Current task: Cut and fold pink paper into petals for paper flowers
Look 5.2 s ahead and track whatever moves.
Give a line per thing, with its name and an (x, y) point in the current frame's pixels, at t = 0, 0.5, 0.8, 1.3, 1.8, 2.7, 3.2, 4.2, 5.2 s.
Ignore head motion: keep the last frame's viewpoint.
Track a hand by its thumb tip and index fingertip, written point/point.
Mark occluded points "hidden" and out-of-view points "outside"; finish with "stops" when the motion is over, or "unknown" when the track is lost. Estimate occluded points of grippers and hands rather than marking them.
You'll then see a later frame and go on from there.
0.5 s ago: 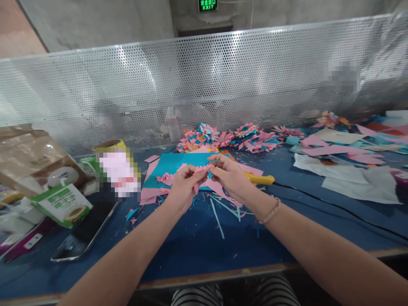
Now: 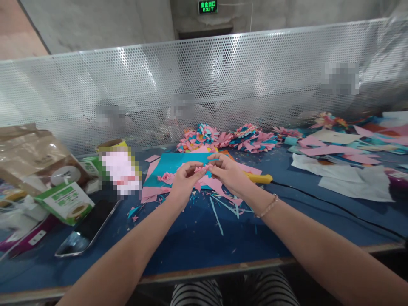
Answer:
yellow hot glue gun: (254, 178) (254, 178) (254, 178) (254, 178) (254, 178) (254, 178) (240, 171) (227, 160) (229, 159)
left hand: (206, 171)/(204, 166) (204, 169)/(200, 169) (205, 168)/(203, 167) (206, 168)/(204, 169) (204, 169)/(201, 169) (199, 167)/(194, 168) stops
right hand: (208, 167)/(208, 160) (210, 165)/(212, 158) (208, 168)/(211, 160) (206, 169)/(209, 162) (212, 162)/(216, 163) (240, 161)/(242, 162) (245, 176)/(245, 173) (227, 171)/(222, 168) (228, 169)/(222, 165)

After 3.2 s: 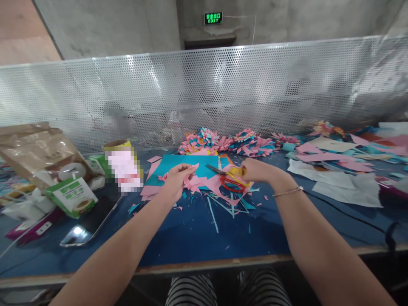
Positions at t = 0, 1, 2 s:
yellow hot glue gun: (238, 173) (224, 162) (226, 160)
right hand: (243, 179)/(243, 175) (225, 172)/(220, 169) (226, 170)/(220, 166)

